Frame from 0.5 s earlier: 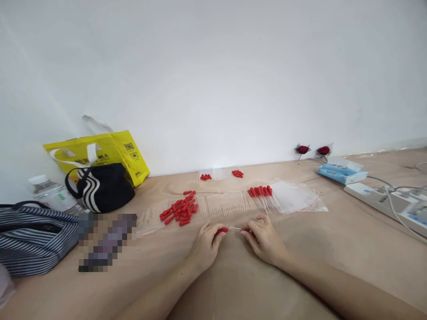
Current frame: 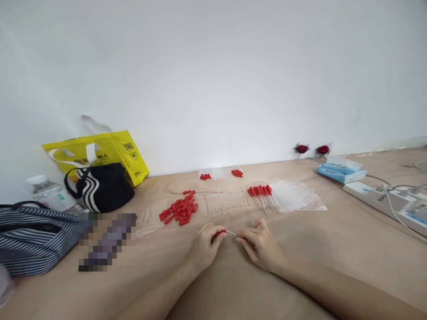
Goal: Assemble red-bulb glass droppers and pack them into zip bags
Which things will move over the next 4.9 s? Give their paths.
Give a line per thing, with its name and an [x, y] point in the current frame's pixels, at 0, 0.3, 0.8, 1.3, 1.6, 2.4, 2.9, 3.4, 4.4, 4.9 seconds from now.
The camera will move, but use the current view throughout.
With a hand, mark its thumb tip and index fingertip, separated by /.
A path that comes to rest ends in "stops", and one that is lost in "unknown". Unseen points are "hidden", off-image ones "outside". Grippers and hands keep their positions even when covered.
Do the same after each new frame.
red rubber bulb: [222, 232] [224, 239] [224, 242] [237, 201] [271, 193] hidden hidden hidden hidden hidden
clear glass dropper tube: [234, 235] [236, 239] [236, 240] [249, 208] hidden hidden hidden hidden hidden hidden
clear glass dropper tube: hidden hidden hidden hidden hidden hidden hidden hidden [239, 202] [243, 231]
left hand: [225, 232]/[228, 237] [227, 240]/[230, 246] [228, 241]/[230, 247] [215, 231]/[210, 217] [213, 233]/[211, 222] [214, 233]/[214, 225] [215, 233]/[215, 227] [215, 233]/[216, 230] [196, 208]/[193, 208] [208, 229]/[210, 231]
right hand: [242, 237]/[238, 242] [244, 237]/[240, 243] [240, 238]/[236, 243] [252, 211]/[248, 212] [268, 195]/[267, 193] [262, 196]/[263, 198] [261, 197]/[263, 200] [256, 200]/[260, 201] [247, 208]/[248, 209] [252, 233]/[251, 231]

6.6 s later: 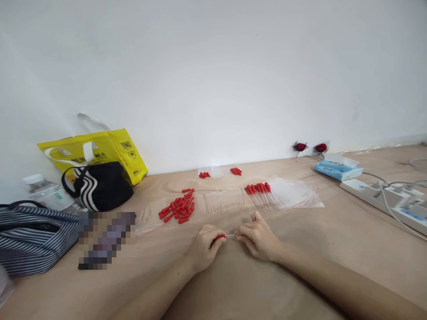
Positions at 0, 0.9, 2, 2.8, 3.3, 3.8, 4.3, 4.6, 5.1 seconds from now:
red rubber bulb: [220, 236] [231, 204] hidden hidden hidden hidden hidden hidden hidden
clear glass dropper tube: [233, 236] [242, 210] hidden hidden hidden hidden hidden hidden hidden
clear glass dropper tube: hidden hidden hidden [244, 230] [242, 229] [232, 227] [232, 235] stops
left hand: [225, 237]/[226, 243] [214, 231]/[214, 216] [193, 214]/[187, 214] [215, 232]/[216, 233] [222, 233]/[226, 233] [221, 230]/[226, 227] [222, 233]/[225, 238] [224, 236]/[227, 241] [223, 237]/[227, 240]
right hand: [240, 235]/[239, 241] [249, 214]/[243, 213] [247, 195]/[247, 198] [250, 228]/[253, 231] [246, 228]/[244, 229] [239, 230]/[239, 233] [237, 237]/[237, 241] [239, 233]/[241, 239] [239, 232]/[237, 235]

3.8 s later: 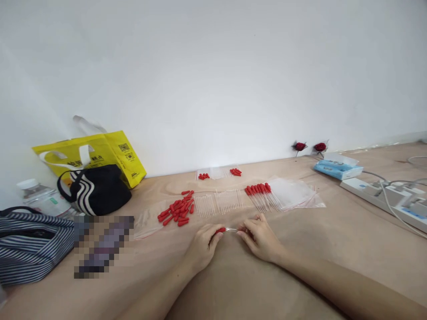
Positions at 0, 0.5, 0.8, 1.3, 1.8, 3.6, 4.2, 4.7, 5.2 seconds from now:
red rubber bulb: [221, 230] [220, 235] [221, 238] [221, 238] [223, 242] hidden hidden hidden hidden
red rubber bulb: hidden hidden hidden hidden hidden hidden hidden [185, 221] [195, 220]
left hand: [222, 233]/[227, 229] [223, 236]/[226, 241] [225, 239]/[228, 244] [224, 240]/[228, 243] [228, 242]/[229, 247] [214, 232]/[214, 222] [216, 234]/[217, 233] [186, 223]/[186, 221] [196, 222]/[197, 224]
right hand: [241, 232]/[240, 235] [238, 239]/[238, 244] [240, 236]/[242, 242] [240, 235]/[238, 238] [244, 233]/[237, 236] [257, 205]/[253, 205] [266, 193]/[268, 193] [242, 196]/[246, 200] [243, 198]/[245, 200]

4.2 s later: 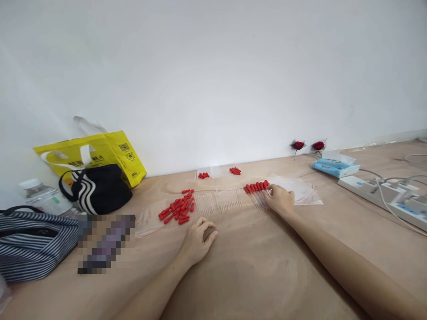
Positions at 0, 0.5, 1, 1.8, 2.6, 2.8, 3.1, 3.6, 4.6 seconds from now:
red rubber bulb: hidden [185, 219] [195, 218] [219, 226] [224, 236] stops
clear glass dropper tube: hidden hidden hidden [232, 225] [234, 233] [234, 235] [234, 236] [235, 233] [235, 237]
left hand: [216, 232]/[217, 231] [187, 221]/[186, 219] [196, 220]/[197, 221] [222, 227]/[226, 227] [226, 237]/[229, 242] [227, 237]/[228, 243] [227, 237]/[229, 245] [226, 236]/[226, 242] [227, 240]/[229, 239]
right hand: [265, 191]/[266, 191] [242, 195]/[245, 199] [242, 196]/[244, 198] [240, 228]/[233, 228] [242, 232]/[235, 236] [240, 234]/[235, 237] [236, 234]/[234, 240] [238, 231]/[236, 236] [238, 238]/[235, 240]

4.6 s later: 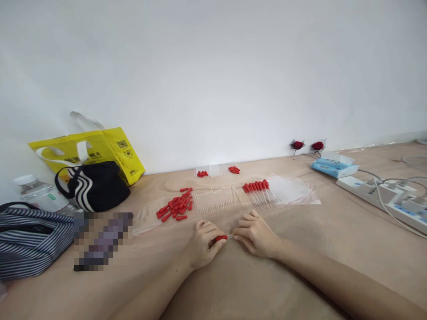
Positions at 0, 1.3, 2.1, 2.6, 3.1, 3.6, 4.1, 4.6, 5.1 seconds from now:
red rubber bulb: hidden hidden [206, 223] [211, 227] [217, 224] [214, 231] [218, 235] [217, 235] [224, 217]
clear glass dropper tube: hidden hidden hidden [241, 220] [232, 226] [229, 232] [231, 233] [230, 234] [237, 221]
left hand: [224, 239]/[226, 238] [201, 223]/[202, 221] [207, 225]/[210, 224] [213, 227]/[217, 229] [218, 226]/[223, 225] [219, 231]/[221, 236] [223, 236]/[222, 241] [224, 236]/[223, 241] [217, 237]/[215, 217]
right hand: [235, 237]/[233, 239] [269, 192]/[273, 190] [241, 197]/[242, 199] [250, 221]/[241, 217] [240, 229]/[232, 231] [237, 238]/[233, 241] [238, 233]/[231, 235] [234, 233]/[232, 239] [242, 221]/[240, 222]

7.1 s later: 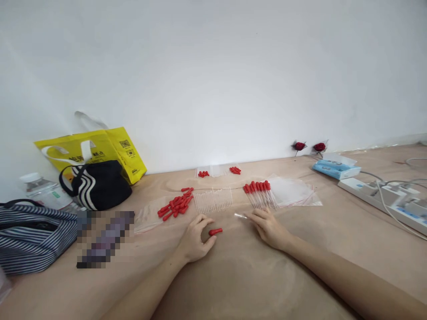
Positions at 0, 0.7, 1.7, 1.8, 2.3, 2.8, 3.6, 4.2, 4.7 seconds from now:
red rubber bulb: [216, 231] [217, 227] [217, 234] [217, 233] [233, 195] [242, 189] stops
clear glass dropper tube: [244, 217] [232, 228] [229, 234] [229, 234] [241, 204] hidden hidden [246, 202] [246, 202]
red rubber bulb: hidden hidden hidden hidden hidden hidden [177, 209] [212, 228] [218, 225]
clear glass dropper tube: hidden hidden hidden hidden hidden hidden hidden [242, 219] [234, 223]
left hand: [215, 235]/[218, 225] [220, 227]/[222, 230] [221, 235]/[221, 239] [221, 235]/[221, 239] [204, 219]/[202, 208] [187, 211]/[182, 213] [181, 206]/[180, 207] [209, 229]/[211, 226] [219, 227]/[221, 228]
right hand: [253, 221]/[243, 216] [238, 233]/[236, 236] [233, 235]/[230, 241] [233, 233]/[232, 242] [241, 206]/[239, 209] [244, 195]/[245, 197] [231, 194]/[233, 197] [247, 223]/[239, 219] [239, 228]/[234, 230]

